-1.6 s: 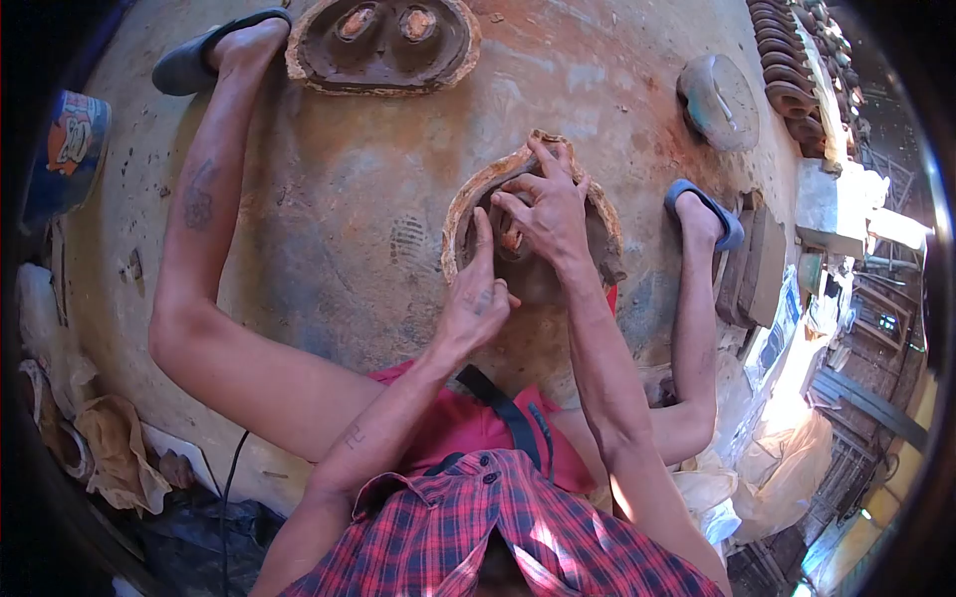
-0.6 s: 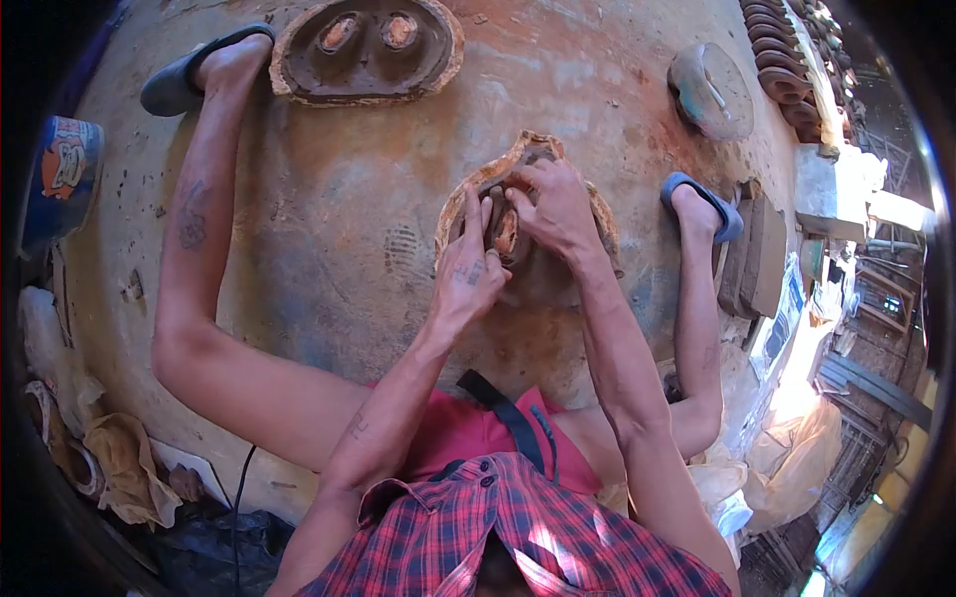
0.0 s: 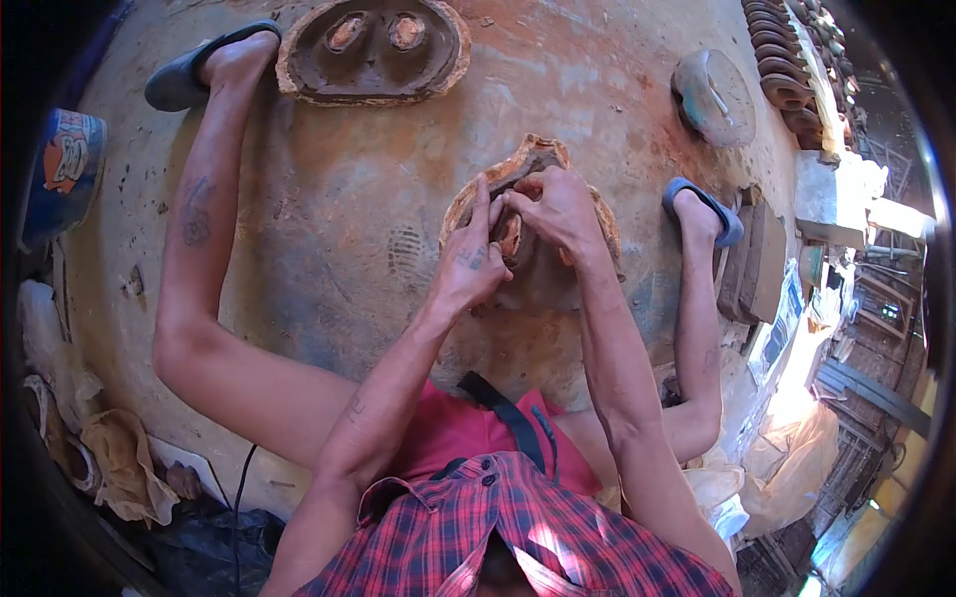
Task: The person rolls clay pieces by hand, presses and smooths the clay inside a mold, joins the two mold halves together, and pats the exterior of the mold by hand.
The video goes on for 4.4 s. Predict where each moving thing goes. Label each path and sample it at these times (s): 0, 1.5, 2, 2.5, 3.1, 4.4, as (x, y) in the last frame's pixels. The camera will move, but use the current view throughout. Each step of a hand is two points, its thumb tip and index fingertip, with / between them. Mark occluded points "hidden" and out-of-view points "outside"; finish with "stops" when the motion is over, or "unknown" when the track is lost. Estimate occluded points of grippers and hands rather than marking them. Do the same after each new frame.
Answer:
left hand: (487, 249)/(471, 175) (476, 134)/(474, 84) (456, 200)/(461, 182) stops
right hand: (508, 196)/(518, 189) (594, 198)/(601, 189) (548, 223)/(525, 194) (533, 277)/(541, 230) (539, 245)/(546, 258) (520, 294)/(493, 263)

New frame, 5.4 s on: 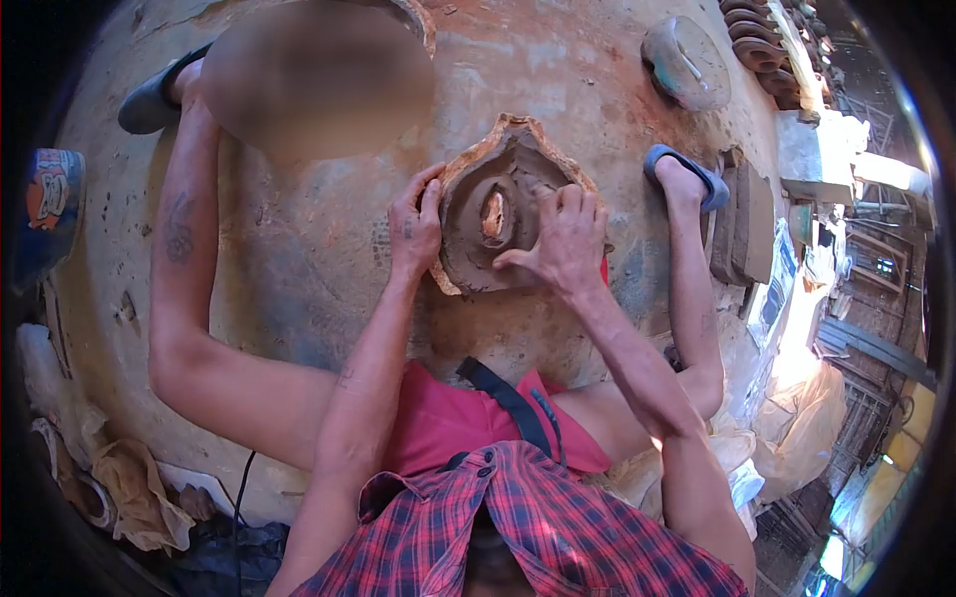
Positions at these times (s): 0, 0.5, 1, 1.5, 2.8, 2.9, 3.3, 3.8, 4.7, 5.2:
rolled clay coil: hidden hidden hidden hidden (601, 312) (682, 330) (666, 341) hidden hidden hidden
left hand: (432, 183)/(438, 167) (433, 180)/(440, 166) (433, 182)/(441, 166) (432, 181)/(440, 166) (587, 288)/(586, 284) (641, 264)/(645, 252) (769, 359)/(767, 312) (713, 267)/(724, 255) (677, 303)/(676, 250) (633, 257)/(647, 246)
right hand: (499, 263)/(540, 190) (511, 261)/(518, 169) (500, 311)/(529, 237) (555, 261)/(552, 251) (612, 322)/(615, 303) (684, 321)/(687, 313) (676, 327)/(674, 313) (739, 371)/(737, 280) (689, 350)/(718, 287) (670, 329)/(694, 263)

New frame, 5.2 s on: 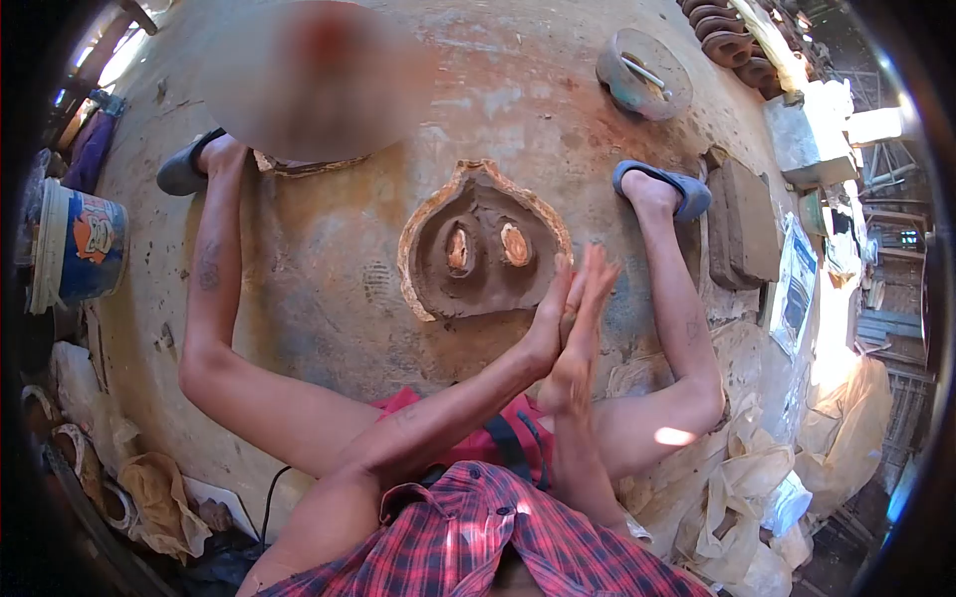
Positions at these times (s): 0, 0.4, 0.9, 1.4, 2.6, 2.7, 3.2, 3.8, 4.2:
rolled clay coil: hidden hidden (524, 290) (475, 270) (493, 271) (495, 270) (495, 262) (491, 241) (492, 232)
left hand: (554, 257)/(592, 252) (531, 266)/(598, 251) (487, 246)/(547, 215) (448, 236)/(474, 215) (477, 273)/(468, 261) (477, 272)/(467, 257) (478, 255)/(473, 238) (473, 230)/(481, 215) (481, 223)/(488, 210)
right hand: (590, 316)/(625, 253) (586, 280)/(613, 242) (551, 276)/(592, 232) (508, 305)/(512, 292) (513, 287)/(533, 217) (509, 287)/(532, 218) (498, 274)/(546, 212) (492, 258)/(544, 207) (493, 252)/(542, 208)

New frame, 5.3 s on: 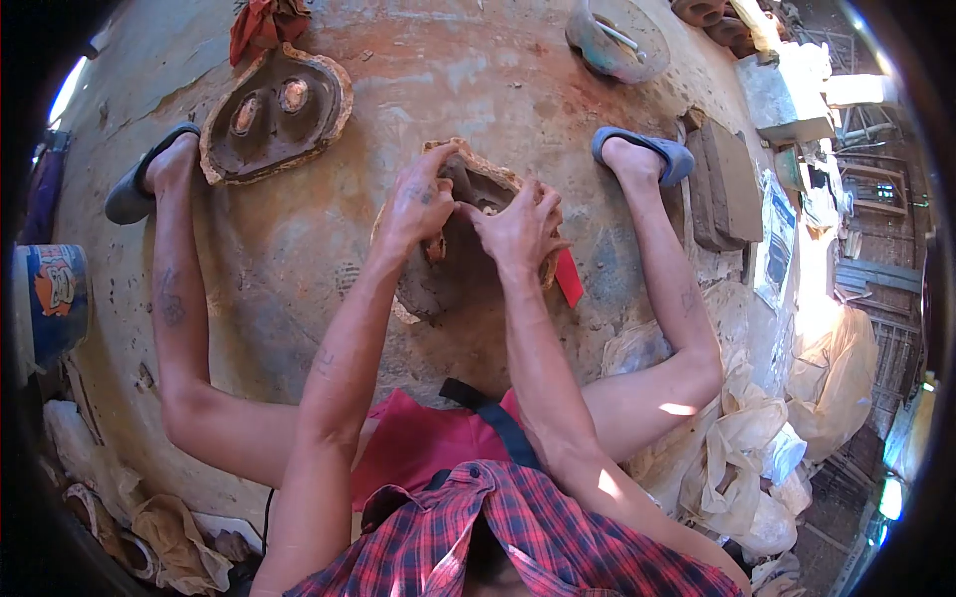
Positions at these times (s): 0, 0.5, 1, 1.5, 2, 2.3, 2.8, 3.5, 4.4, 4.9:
rolled clay coil: (469, 209) (476, 221) (478, 216) (479, 218) (478, 234) stops
left hand: (442, 180)/(451, 146) (481, 248)/(439, 187) (476, 237)/(449, 177) (458, 227)/(463, 154) (377, 182)/(358, 145) (376, 215)/(364, 188) (375, 216)/(364, 191) stops
right hand: (473, 206)/(534, 177) (482, 176)/(454, 174) (492, 185)/(470, 180) (504, 196)/(488, 190) (509, 205)/(481, 188) (518, 209)/(490, 193) (514, 225)/(498, 204) (527, 236)/(516, 213) (528, 271)/(521, 252) (511, 287)/(516, 258)

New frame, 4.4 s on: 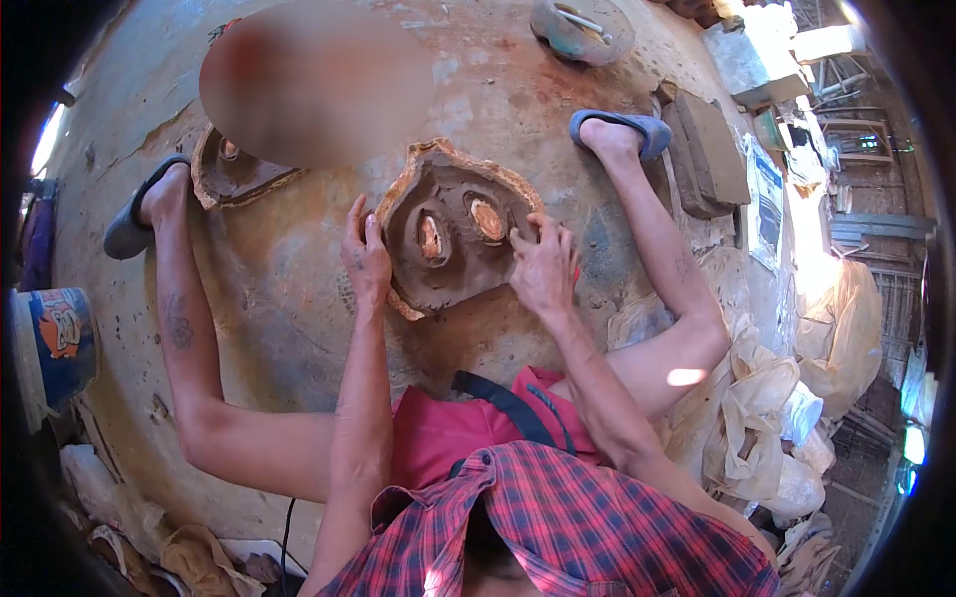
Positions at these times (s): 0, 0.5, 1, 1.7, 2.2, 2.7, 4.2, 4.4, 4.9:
right hand: (522, 255)/(513, 239) (508, 273)/(509, 245) (502, 253)/(521, 154) (524, 197)/(477, 187) (531, 259)/(515, 230) (512, 219)/(518, 224) (493, 248)/(529, 215) (476, 265)/(523, 196) (501, 267)/(506, 165)

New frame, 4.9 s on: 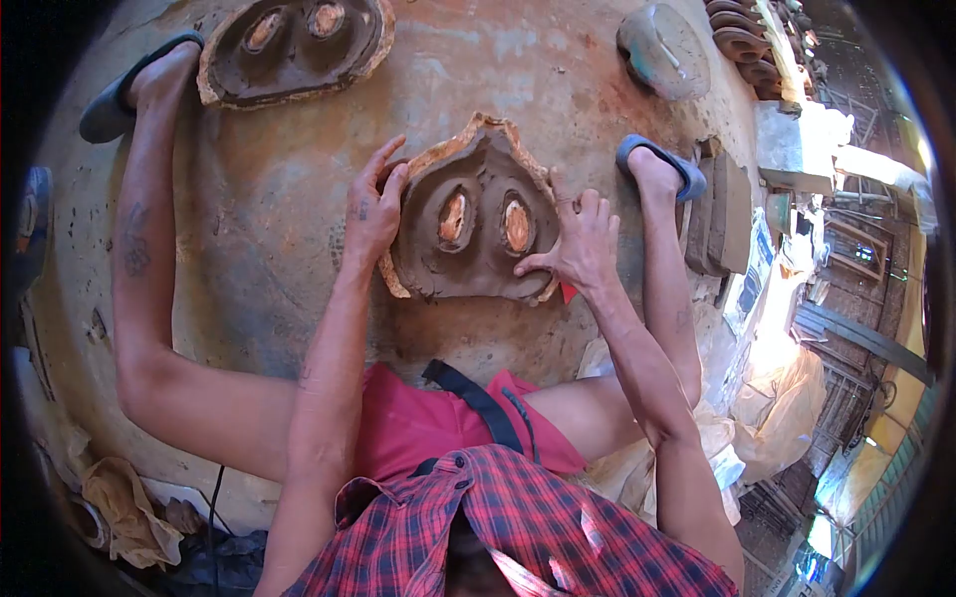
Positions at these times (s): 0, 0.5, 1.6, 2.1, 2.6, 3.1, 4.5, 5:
left hand: (402, 165)/(400, 137) (402, 167)/(402, 141) (402, 167)/(403, 141) (402, 169)/(401, 143) (402, 165)/(400, 139) (403, 168)/(402, 146) (471, 150)/(477, 118) (468, 148)/(477, 118)
right hand: (518, 269)/(562, 168) (554, 195)/(560, 196) (497, 134)/(502, 122) (496, 147)/(503, 124) (492, 147)/(505, 124) (495, 148)/(509, 122) (491, 166)/(498, 122) (495, 158)/(501, 115)

